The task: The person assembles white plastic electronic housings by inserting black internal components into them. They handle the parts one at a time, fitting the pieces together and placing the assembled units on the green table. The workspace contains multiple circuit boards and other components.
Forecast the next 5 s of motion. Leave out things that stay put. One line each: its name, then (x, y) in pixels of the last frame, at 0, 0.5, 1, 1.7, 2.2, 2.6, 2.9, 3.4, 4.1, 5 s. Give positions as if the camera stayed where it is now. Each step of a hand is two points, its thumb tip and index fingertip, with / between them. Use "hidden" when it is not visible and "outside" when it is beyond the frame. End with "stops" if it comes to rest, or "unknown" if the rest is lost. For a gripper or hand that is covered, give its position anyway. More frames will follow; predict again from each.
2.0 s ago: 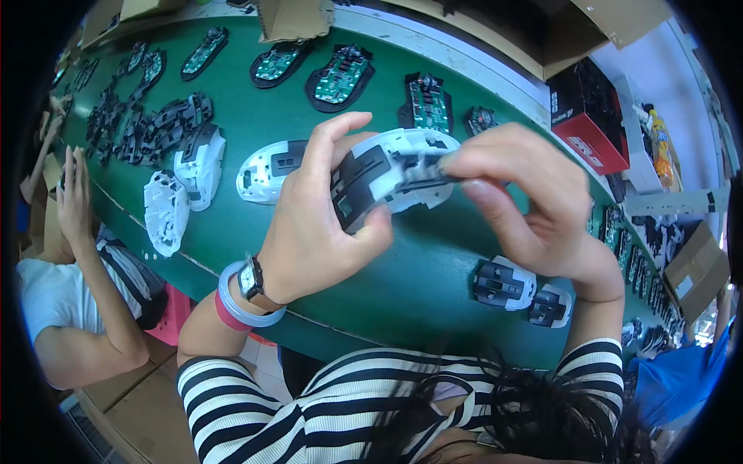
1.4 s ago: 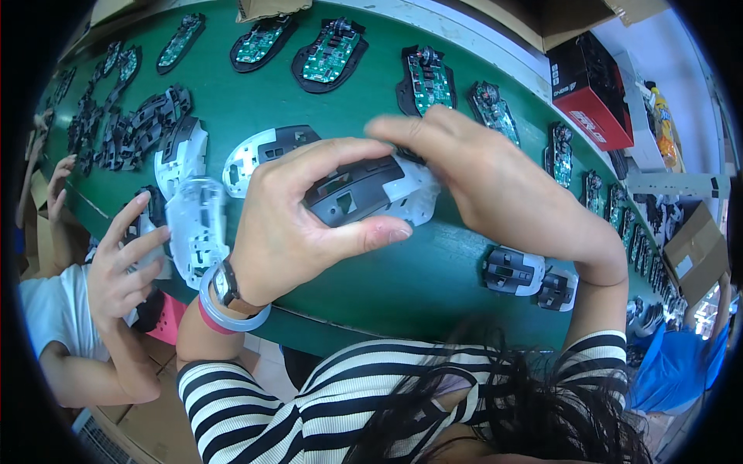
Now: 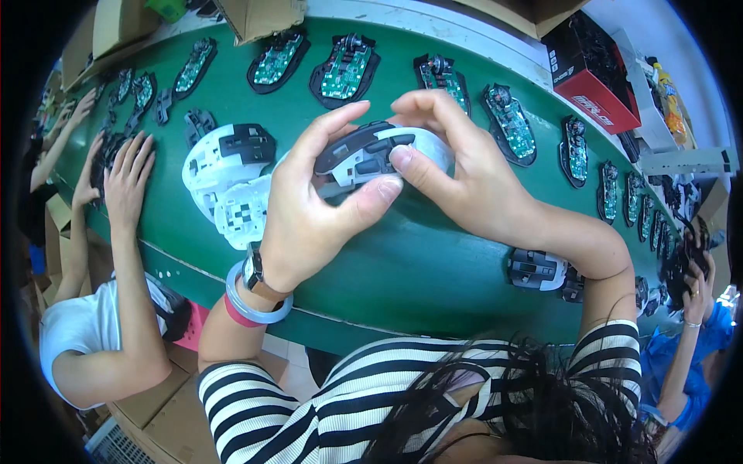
white and black mouse housing: (381, 157) (397, 189) (443, 226) stops
white and black mouse housing: (288, 170) (288, 170) (288, 170) (345, 142) (287, 127) (277, 134) (264, 132) (263, 141) (242, 146) (227, 155)
black side-button piece: (384, 154) (386, 212) hidden hidden hidden hidden hidden hidden hidden hidden
black plastic insert: hidden hidden hidden hidden (352, 176) (334, 179) (319, 182) (279, 168) (258, 147) (243, 156)
left hand: (394, 187)/(365, 108) (401, 240)/(341, 109) (223, 199)/(248, 169) (306, 142)/(330, 100) (250, 128)/(273, 94) (255, 140)/(283, 104) (217, 120)/(275, 109) (230, 125)/(282, 100) (268, 163)/(264, 108) (255, 165)/(259, 125)
right hand: (393, 160)/(403, 108) (419, 208)/(425, 127) outside outside (384, 144)/(350, 122) (364, 200)/(348, 175) (334, 198)/(324, 174) (292, 154)/(292, 138) (293, 151)/(277, 141) (271, 178)/(246, 143)

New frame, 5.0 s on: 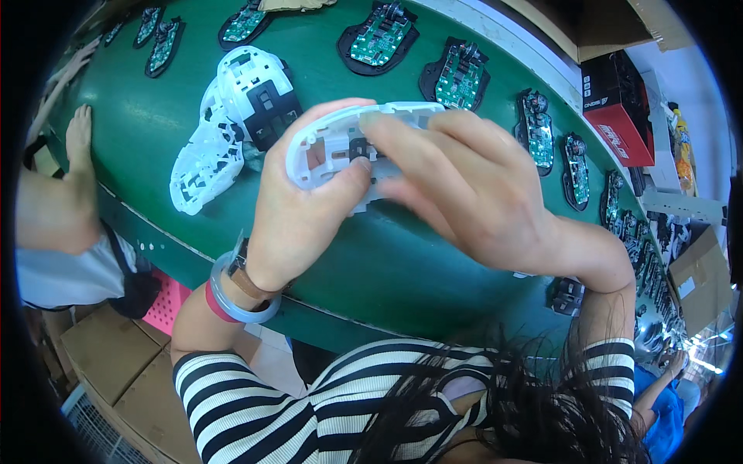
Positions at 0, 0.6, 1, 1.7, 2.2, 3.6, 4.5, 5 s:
white and black mouse housing: (360, 147) (364, 156) (363, 157) (340, 192) (429, 180) (374, 157) (368, 199) (429, 260)
left hand: (369, 163)/(371, 112) (360, 165)/(361, 136) (356, 166)/(359, 131) (375, 258)/(348, 101) (399, 229)/(449, 126) (388, 198)/(378, 118) (363, 223)/(387, 157) (267, 201)/(247, 170)
right hand: (397, 184)/(385, 138) (408, 205)/(378, 133) (398, 168)/(397, 102) (396, 223)/(362, 198) (593, 63)/(603, 61) (412, 198)/(401, 164) (390, 228)/(400, 121) outside

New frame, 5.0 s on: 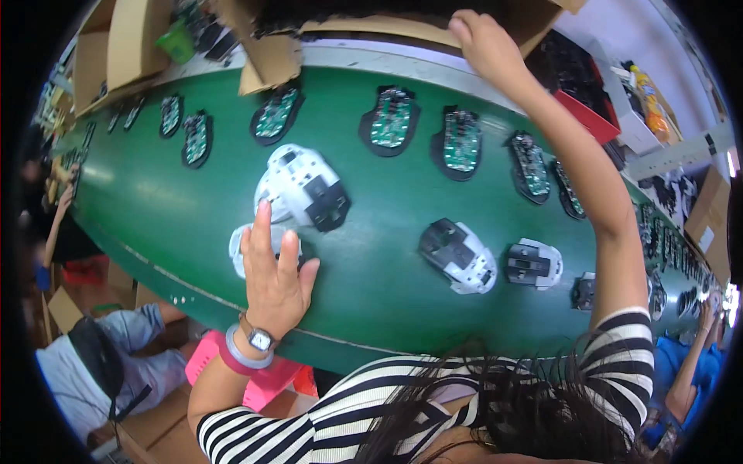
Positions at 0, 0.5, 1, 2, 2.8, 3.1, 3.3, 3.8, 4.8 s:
white and black mouse housing: (309, 186) (309, 186) (293, 188) (342, 191) (335, 196) (343, 185) (313, 208) (315, 201) (383, 199)
black plastic insert: hidden hidden (434, 44) (328, 197) (331, 195) (338, 188) (326, 202) (331, 198) hidden
left hand: (306, 260)/(295, 225) (292, 194)/(352, 169) (298, 240)/(266, 145) (340, 215)/(338, 162) (327, 215)/(322, 168) (320, 212)/(322, 166) (319, 209)/(329, 170) (314, 205)/(327, 181) (379, 243)/(357, 172)
right hand: (452, 27)/(460, 24) (429, 22)/(433, 15) (430, 40)/(422, 29) (371, 191)/(345, 188) (379, 211)/(351, 149) (367, 208)/(361, 160) (355, 218)/(319, 188) (365, 211)/(321, 198) (561, 90)/(561, 90)

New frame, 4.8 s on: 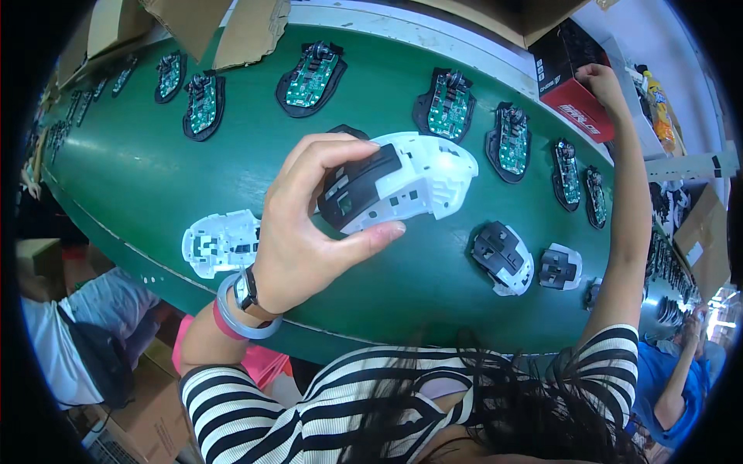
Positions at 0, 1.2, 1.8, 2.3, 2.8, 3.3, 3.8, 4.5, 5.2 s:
white and black mouse housing: (397, 180) (325, 183) (339, 183) (326, 200) (304, 207) (293, 209) (392, 281) (389, 294) (389, 294)
white and black mouse housing: (346, 132) (346, 132) (346, 132) (346, 132) (346, 132) (346, 132) (346, 132) (264, 162) (283, 178)
black side-button piece: hidden (358, 176) (367, 160) (349, 192) (333, 206) (309, 200) hidden hidden hidden
black plastic insert: hidden hidden hidden hidden hidden hidden hidden outside (281, 174)
left hand: (390, 233)/(369, 147) (364, 212)/(350, 151) (367, 216)/(348, 149) (356, 233)/(348, 165) (337, 233)/(328, 162) (313, 217)/(303, 162) (370, 309)/(411, 253) (224, 178)/(256, 136) (281, 205)/(277, 135)
right hand: (581, 74)/(581, 74) (373, 186)/(359, 153) (372, 189)/(392, 173) (381, 224)/(378, 202) (391, 225)/(371, 214) (351, 212)/(332, 149) (414, 307)/(400, 239) (451, 9)/outside (333, 176)/(298, 162)

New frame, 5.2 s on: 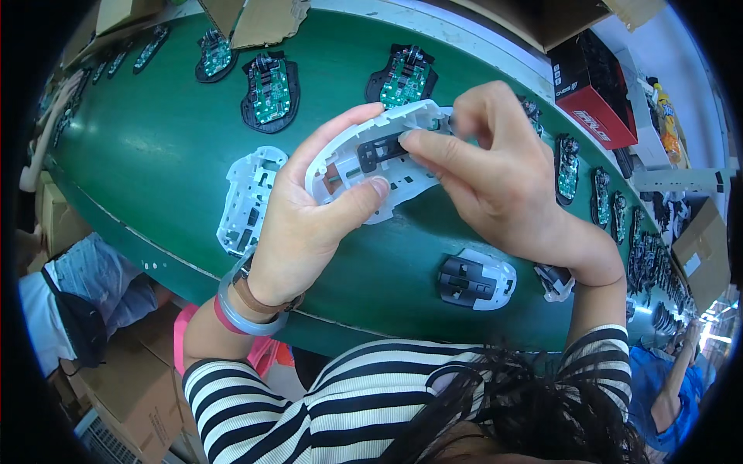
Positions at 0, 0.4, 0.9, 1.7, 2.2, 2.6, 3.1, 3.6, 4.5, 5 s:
white and black mouse housing: (377, 157) (372, 160) (366, 163) (376, 176) (353, 177) (347, 183) (406, 202) (427, 182) (394, 182) (380, 182)
black plastic insert: (382, 151) (383, 162) (364, 163) (382, 170) (367, 171) (375, 185) (394, 203) hidden hidden hidden
black side-button piece: hidden hidden hidden hidden hidden hidden hidden hidden (480, 175) (409, 177)
left hand: (386, 182)/(377, 110) (385, 194)/(379, 114) (367, 180)/(365, 121) (366, 182)/(370, 154) (358, 184)/(365, 154) (346, 192)/(358, 162) (350, 214)/(377, 157) (409, 238)/(405, 128) (395, 216)/(378, 138) (388, 215)/(379, 147)
right hand: (433, 161)/(415, 137) (432, 171)/(417, 151) (422, 184)/(405, 156) (408, 195)/(395, 133) (411, 193)/(366, 153) (391, 217)/(378, 178) (596, 71)/(599, 63) (628, 85)/(627, 74) (481, 197)/(480, 169) (428, 214)/(409, 174)

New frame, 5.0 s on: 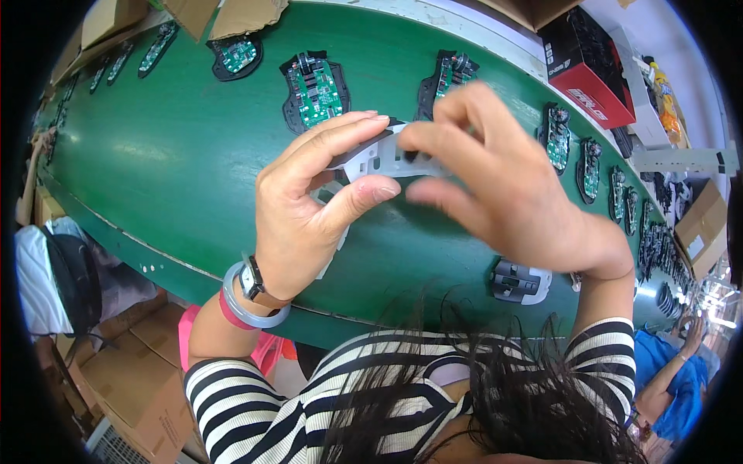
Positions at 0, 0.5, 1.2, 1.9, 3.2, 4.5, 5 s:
white and black mouse housing: (383, 153) (390, 160) (364, 173) (341, 143) (434, 261) stops
white and black mouse housing: (331, 241) (331, 241) (331, 241) (331, 241) (306, 153) (291, 158) (294, 119)
black side-button piece: (411, 148) (466, 106) (375, 176) (348, 148) hidden hidden hidden
black plastic insert: hidden hidden hidden hidden hidden (367, 115) (301, 162)
left hand: (393, 188)/(380, 121) (375, 189)/(377, 127) (365, 195)/(359, 130) (333, 165)/(329, 76) (313, 166)/(328, 107) (264, 133)/(337, 133) (239, 122)/(325, 112)
right hand: (433, 187)/(411, 144) (466, 137)/(451, 94) (387, 175)/(385, 150) (338, 187)/(342, 114) outside (383, 109)/(381, 86) (327, 185)/(316, 164)

